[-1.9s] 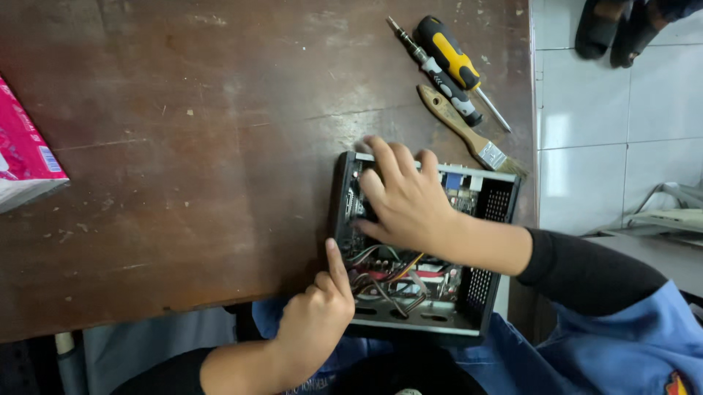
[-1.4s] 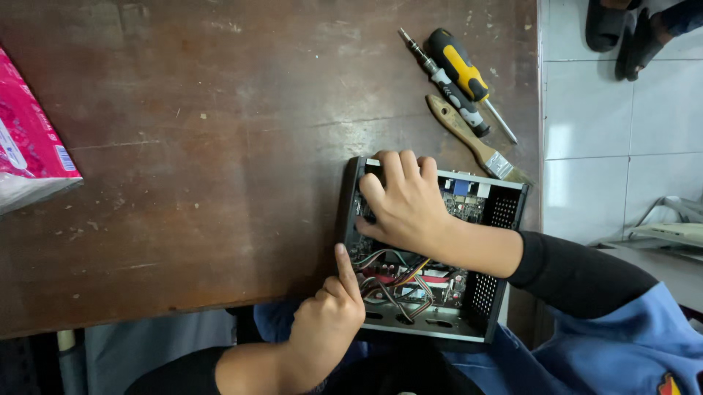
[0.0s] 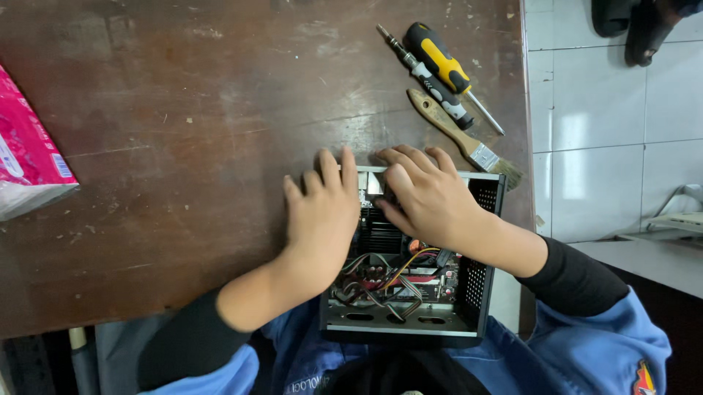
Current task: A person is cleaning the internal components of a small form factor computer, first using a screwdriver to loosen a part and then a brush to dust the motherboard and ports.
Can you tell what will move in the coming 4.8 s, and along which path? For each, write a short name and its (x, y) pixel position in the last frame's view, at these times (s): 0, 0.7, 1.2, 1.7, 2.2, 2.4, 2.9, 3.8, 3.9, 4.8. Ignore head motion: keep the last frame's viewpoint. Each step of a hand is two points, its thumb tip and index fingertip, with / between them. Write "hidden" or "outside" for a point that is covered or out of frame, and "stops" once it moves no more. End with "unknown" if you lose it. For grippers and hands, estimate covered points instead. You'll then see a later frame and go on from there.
left hand: (339, 182)/(341, 151) (359, 362)/(341, 332) (345, 313)/(371, 239) (322, 267)/(322, 231) (341, 265)/(350, 241) (349, 273)/(345, 268) (337, 282)/(342, 267) (338, 278)/(339, 272) (337, 282)/(341, 270) (347, 279)/(343, 273)
right hand: (381, 202)/(395, 183) (342, 233)/(343, 188) (336, 212)/(350, 193) (392, 159)/(376, 163) (381, 153)/(371, 158) (378, 154)/(369, 158) (362, 168)/(356, 166) (362, 191)/(351, 192) (351, 189)/(345, 185) (346, 171)/(351, 181)

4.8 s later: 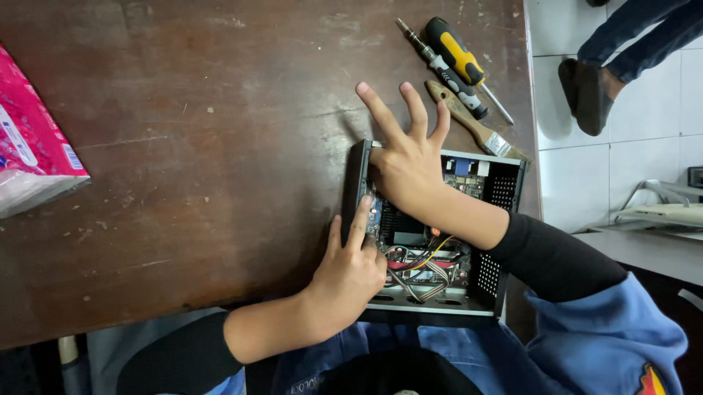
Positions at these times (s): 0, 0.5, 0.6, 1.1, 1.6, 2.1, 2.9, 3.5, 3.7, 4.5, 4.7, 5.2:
yellow and black screwdriver: (464, 63) (464, 63) (464, 63) (464, 63) (464, 63) (464, 63) (464, 63) (464, 63) (464, 63) (464, 61) (462, 65) (489, 160)
left hand: (377, 264)/(371, 259) (374, 260)/(370, 260) (375, 261)/(370, 262) (376, 259)/(370, 262) (376, 259)/(370, 259) (375, 257)/(370, 259) (383, 247)/(386, 243) (384, 249)/(388, 241) (385, 248)/(389, 240) (380, 242)/(388, 234) stops
right hand: (374, 157)/(380, 166) (376, 148)/(381, 163) (376, 151)/(381, 163) (378, 156)/(382, 164) (380, 155)/(373, 152) (380, 151)/(372, 148) (374, 164)/(380, 162) (378, 164)/(379, 160) (382, 162)/(380, 158) (449, 73)/(461, 32) (446, 68)/(447, 31) (499, 181)/(521, 136)

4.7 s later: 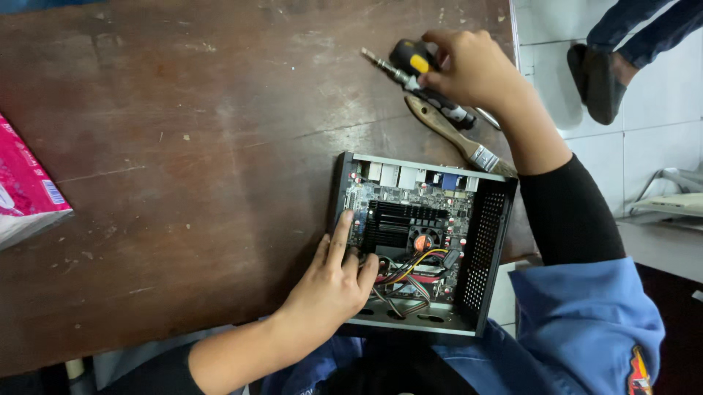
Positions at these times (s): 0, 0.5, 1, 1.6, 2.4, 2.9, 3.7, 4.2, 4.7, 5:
yellow and black screwdriver: (442, 77) (447, 201) (403, 195) (394, 190) (383, 187) (377, 168) (373, 168) (375, 172) (376, 183) (376, 186)
right hand: (425, 82)/(424, 43) (456, 228)/(476, 181) (408, 215)/(425, 178) (397, 211)/(411, 174) (379, 208)/(417, 167) (392, 190)/(415, 148) (387, 187)/(382, 163) (355, 194)/(368, 172) (350, 202)/(398, 185) (353, 204)/(379, 195)

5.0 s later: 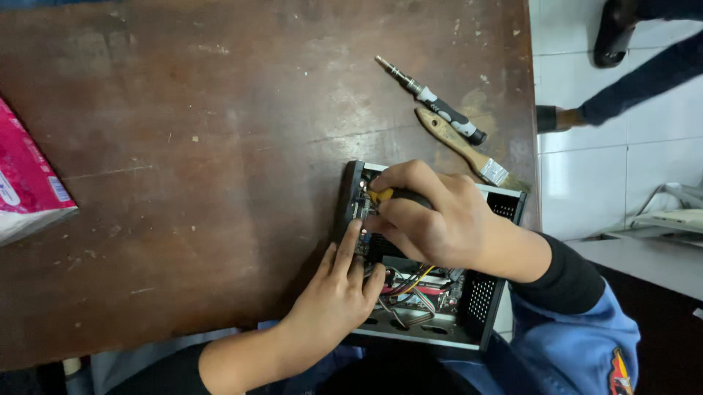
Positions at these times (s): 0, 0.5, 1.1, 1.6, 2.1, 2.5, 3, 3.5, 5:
yellow and black screwdriver: (392, 201) (383, 202) (387, 187) (393, 190) (394, 196) (389, 200) (390, 193) (394, 188) (406, 194)
right hand: (367, 218)/(394, 210) (384, 214)/(379, 186) (374, 212)/(401, 170) (365, 214)/(399, 186) (371, 212)/(419, 193) (375, 226)/(402, 198) (378, 201)/(379, 173) (366, 207)/(408, 184) (424, 214)/(423, 177)

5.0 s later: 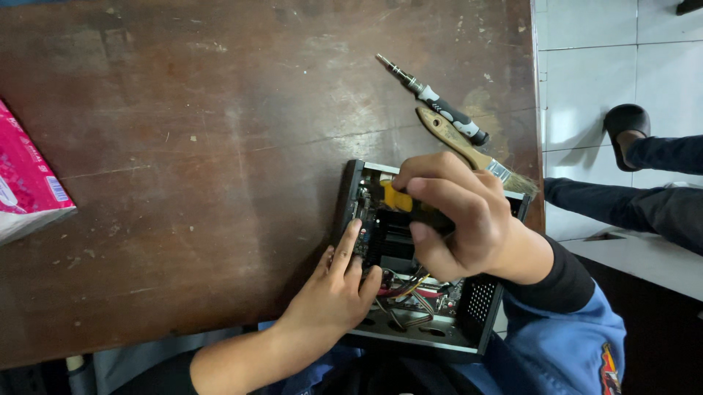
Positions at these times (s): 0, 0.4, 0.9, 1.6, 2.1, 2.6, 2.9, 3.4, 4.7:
yellow and black screwdriver: (403, 201) (405, 197) (403, 196) (408, 188) (410, 187) (401, 185) (398, 189) (389, 210) hidden
left hand: (364, 274)/(365, 276) (368, 283)/(371, 271) (366, 278)/(369, 272) (360, 280)/(372, 270) (364, 281)/(371, 269) (361, 281)/(371, 271) (360, 283)/(371, 271) (367, 331)/(366, 271) (386, 214)/(396, 196)
right hand: (422, 221)/(421, 184) (424, 211)/(420, 179) (419, 208)/(412, 179) (423, 201)/(424, 168) (427, 202)/(428, 168) (421, 199)/(399, 184) (417, 203)/(404, 187) (388, 228)/(384, 218) (361, 228)/(364, 215)

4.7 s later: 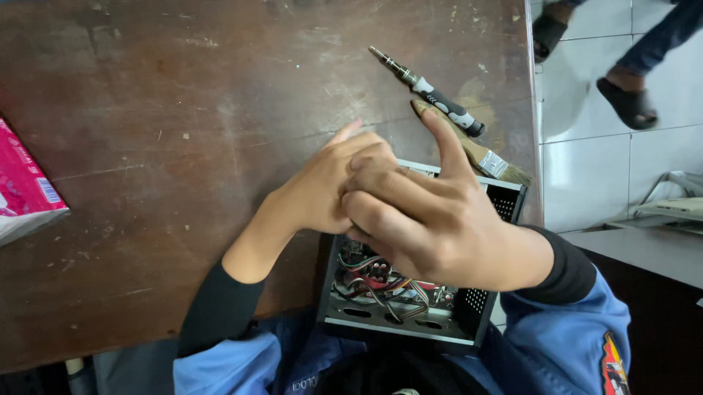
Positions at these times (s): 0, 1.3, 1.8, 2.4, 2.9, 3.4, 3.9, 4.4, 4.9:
open small computer case: (421, 255) (419, 249) (421, 249) (420, 255) (425, 253) (425, 256) (420, 259) (416, 263) (405, 273)
yellow and black screwdriver: hidden (374, 162) (381, 161) (545, 41) (449, 49) (439, 58) (435, 64) stops
wooden paintbrush: (469, 147) (469, 147) (469, 147) (469, 147) (469, 147) (469, 147) (469, 147) (469, 147) (485, 157)
left hand: (381, 204)/(390, 186) (392, 197)/(376, 147) (382, 181)/(380, 147) (331, 150)/(338, 122) (356, 170)/(359, 145) (357, 174)/(358, 142) (349, 177)/(348, 153) (343, 181)/(334, 164) (318, 204)/(307, 194)
right hand: (354, 217)/(356, 204) (376, 180)/(383, 136) (397, 174)/(389, 146) (608, 53)/(682, 19) (471, 64)/(477, 51) (453, 94)/(448, 86) (426, 142)/(438, 96) (474, 130)/(488, 117) (495, 171)/(492, 159)

